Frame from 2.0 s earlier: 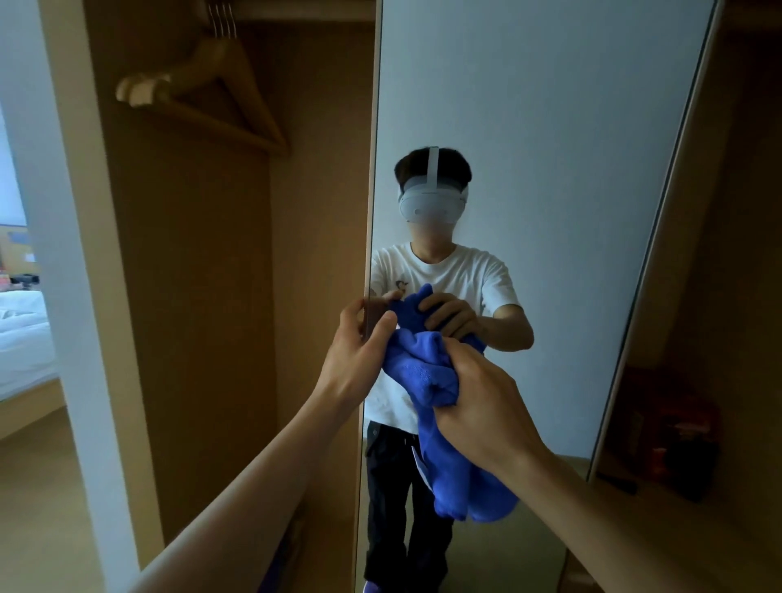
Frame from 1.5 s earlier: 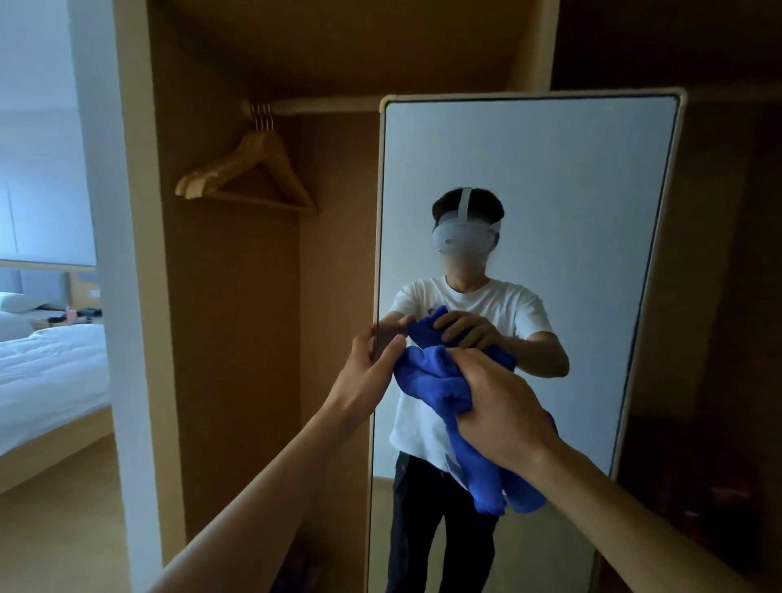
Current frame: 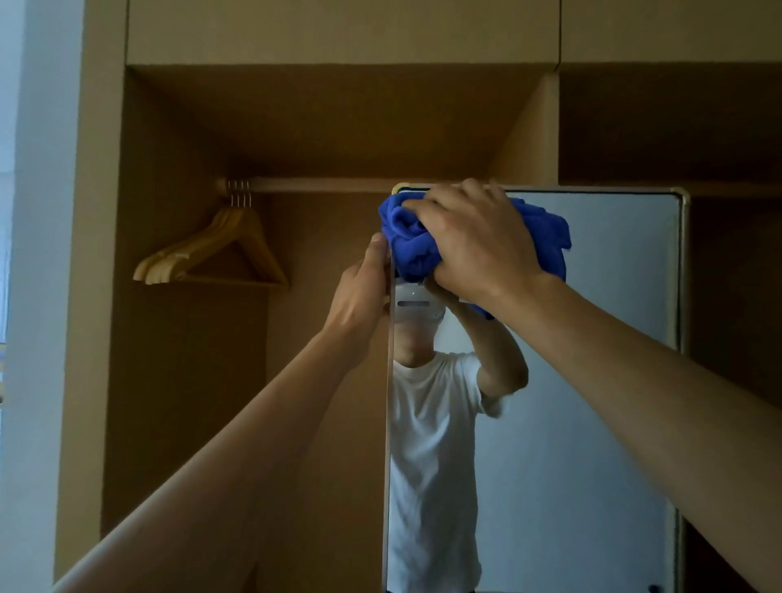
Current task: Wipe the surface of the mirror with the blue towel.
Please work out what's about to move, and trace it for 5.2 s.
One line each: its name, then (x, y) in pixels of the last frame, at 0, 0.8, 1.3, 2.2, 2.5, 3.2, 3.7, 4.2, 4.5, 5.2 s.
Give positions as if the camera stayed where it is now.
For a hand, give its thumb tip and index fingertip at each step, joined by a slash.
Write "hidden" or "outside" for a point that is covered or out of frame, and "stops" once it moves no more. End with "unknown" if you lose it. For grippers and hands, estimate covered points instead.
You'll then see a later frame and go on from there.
blue towel: (470, 238) (469, 401) (468, 515) outside outside outside outside outside outside outside
left hand: (376, 235)/(413, 255) (368, 385)/(419, 412) (358, 474)/(408, 496) outside outside outside outside outside outside (406, 537)/(400, 489)
right hand: (435, 252)/(413, 201) (432, 412)/(412, 372) (435, 541)/(410, 476) outside outside outside outside outside outside outside/(465, 579)

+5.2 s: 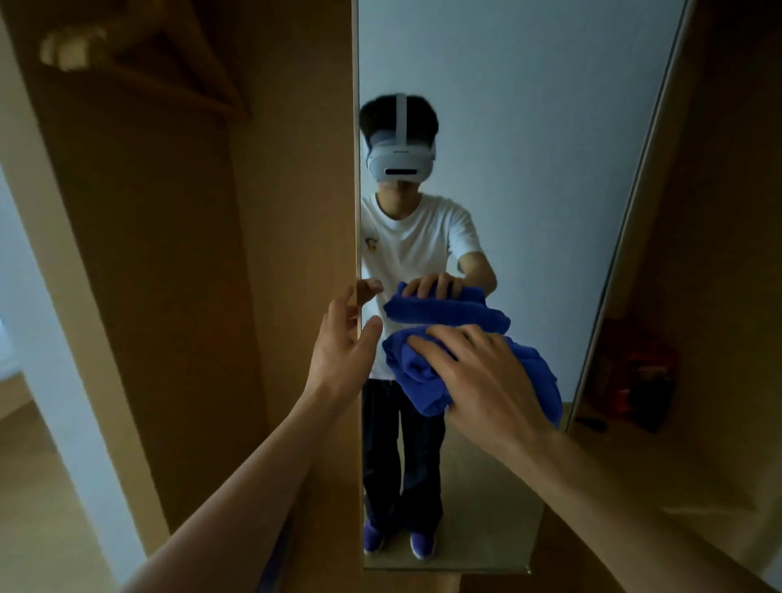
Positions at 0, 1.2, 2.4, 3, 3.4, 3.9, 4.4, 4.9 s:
blue towel: (470, 373) outside (529, 62) (504, 202) (491, 314) (485, 411) (472, 494) (460, 568)
left hand: (373, 318)/(368, 284) outside (418, 67)/(342, 45) (418, 191)/(348, 162) (410, 325)/(377, 314) (399, 394)/(383, 379) (399, 468)/(366, 449) (395, 529)/(359, 508)
right hand: (442, 380)/(422, 344) (507, 20)/outside (477, 77)/(467, 14) (478, 221)/(453, 170) (465, 327)/(442, 284) (460, 416)/(441, 383) (455, 495)/(434, 467) (443, 577)/(425, 542)

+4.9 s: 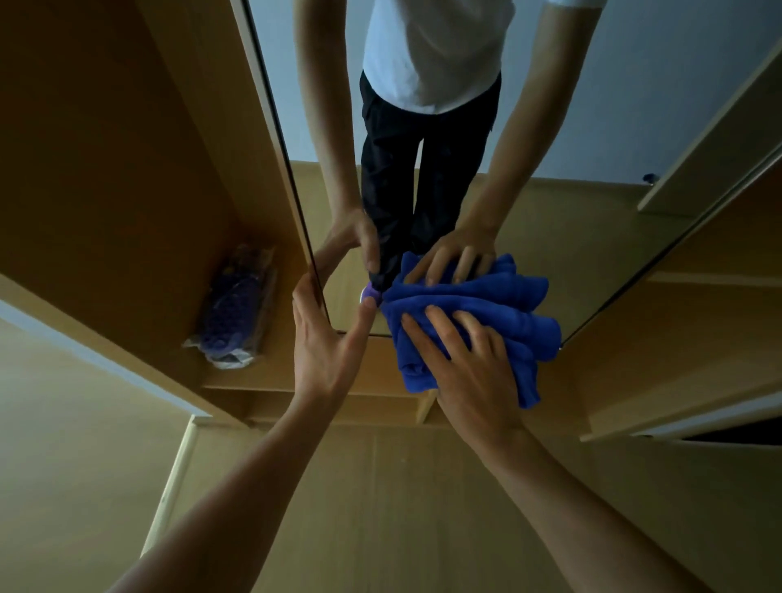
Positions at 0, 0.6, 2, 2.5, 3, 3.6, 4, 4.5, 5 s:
blue towel: (468, 347) (501, 383) hidden hidden hidden hidden hidden hidden hidden
left hand: (371, 295)/(316, 264) (368, 281)/(311, 245) unknown
right hand: (441, 355)/(418, 313) (474, 403)/(449, 357) unknown

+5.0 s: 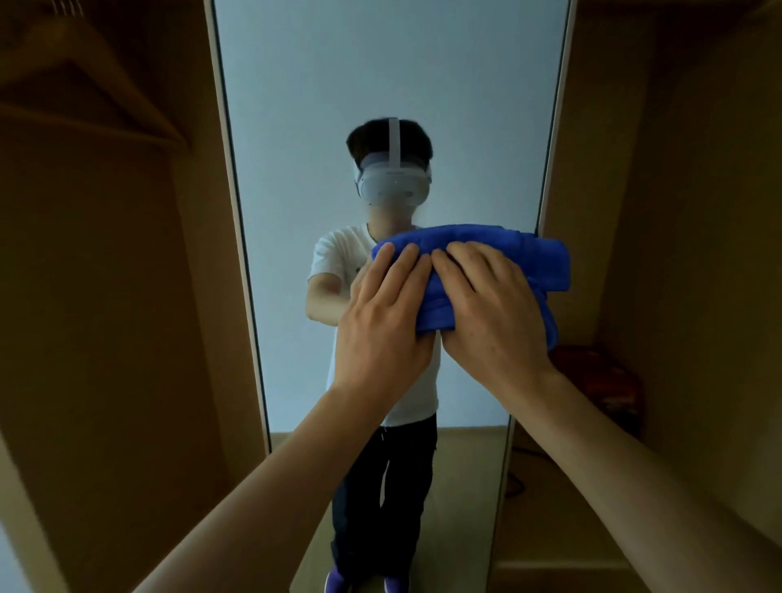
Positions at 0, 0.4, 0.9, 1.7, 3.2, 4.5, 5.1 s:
blue towel: (470, 282) (461, 375) (456, 497) outside (478, 523) outside (592, 30)
left hand: (420, 315)/(418, 263) (421, 405)/(416, 353) (421, 528)/(416, 474) outside (431, 541)/(433, 471) (546, 42)/outside (518, 62)/outside
right hand: (450, 297)/(446, 256) (447, 386)/(443, 346) (444, 509)/(440, 471) outside (454, 539)/(445, 485) (591, 29)/outside (557, 63)/outside

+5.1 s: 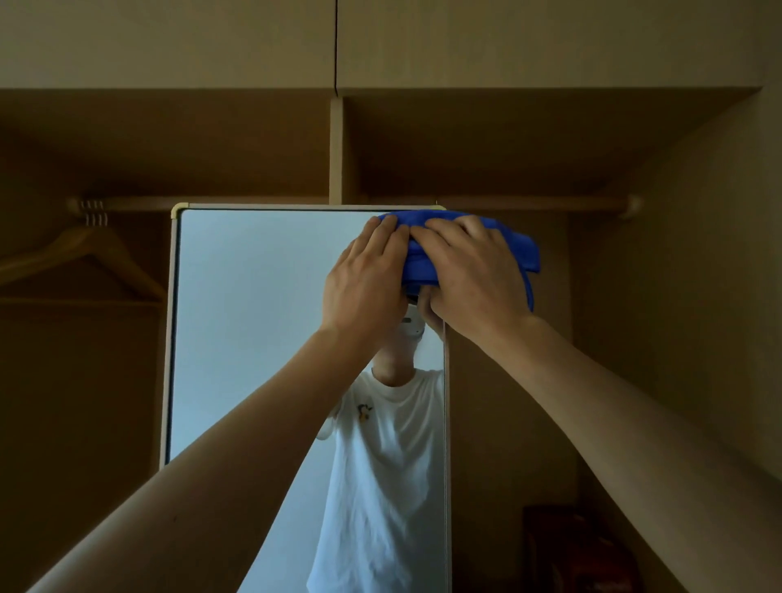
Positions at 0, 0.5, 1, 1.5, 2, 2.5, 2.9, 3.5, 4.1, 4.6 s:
blue towel: (455, 257) (453, 338) (452, 442) (452, 582) outside outside outside outside outside outside
left hand: (404, 276)/(404, 226) (406, 368)/(397, 316) (391, 473)/(393, 417) outside/(395, 547) outside outside outside outside outside outside/(353, 574)
right hand: (433, 278)/(421, 233) (428, 364)/(422, 317) (436, 467)/(422, 416) outside/(420, 546) outside outside outside outside outside outside

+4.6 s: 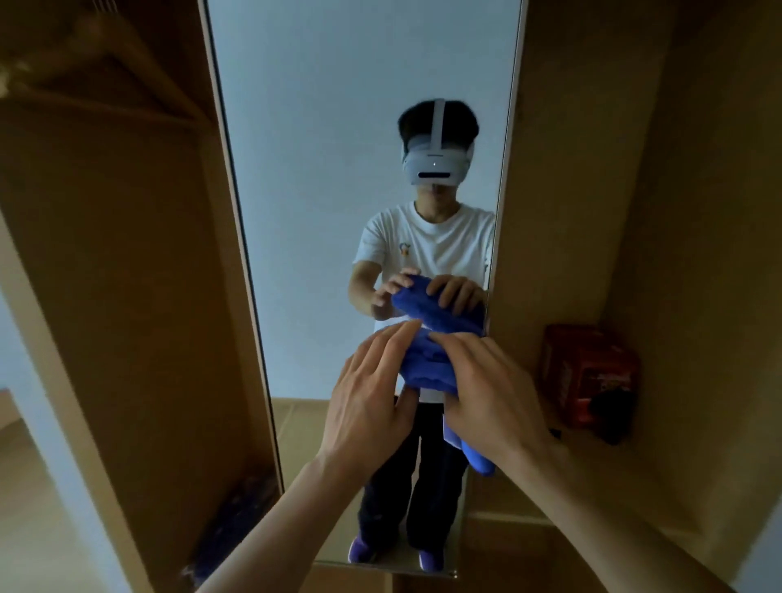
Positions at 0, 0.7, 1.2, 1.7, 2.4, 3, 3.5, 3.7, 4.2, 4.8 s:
blue towel: (445, 379) (411, 182) outside outside outside outside outside outside outside outside
left hand: (411, 383)/(412, 323) (359, 195)/(347, 123) outside outside outside outside outside outside outside outside
right hand: (453, 392)/(433, 342) (407, 207)/(391, 137) outside outside outside outside outside outside outside outside

